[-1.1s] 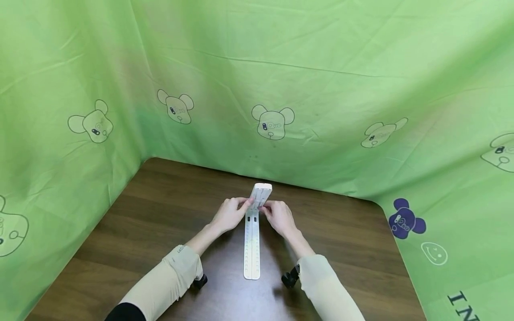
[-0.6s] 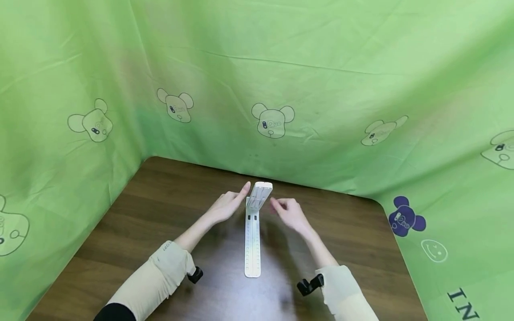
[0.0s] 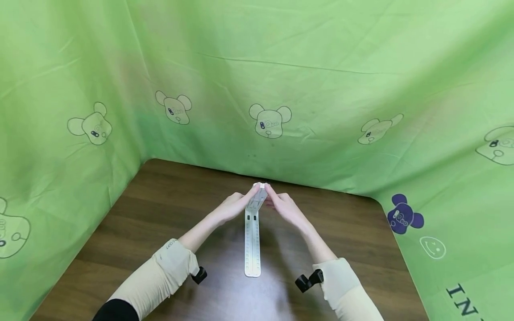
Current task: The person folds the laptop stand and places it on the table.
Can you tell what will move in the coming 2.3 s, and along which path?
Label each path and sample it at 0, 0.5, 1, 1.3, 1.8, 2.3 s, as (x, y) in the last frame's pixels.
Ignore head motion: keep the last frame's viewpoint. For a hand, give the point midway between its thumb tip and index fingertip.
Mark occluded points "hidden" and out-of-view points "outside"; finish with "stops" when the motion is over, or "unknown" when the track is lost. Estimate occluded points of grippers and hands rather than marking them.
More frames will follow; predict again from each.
white folding laptop stand: (254, 221) (253, 226) (254, 229) (253, 231) (251, 235) (250, 235)
left hand: (272, 195) (272, 206) (265, 217) (265, 229) (259, 250) (258, 254)
right hand: (277, 192) (277, 206) (273, 219) (271, 230) (268, 253) unknown

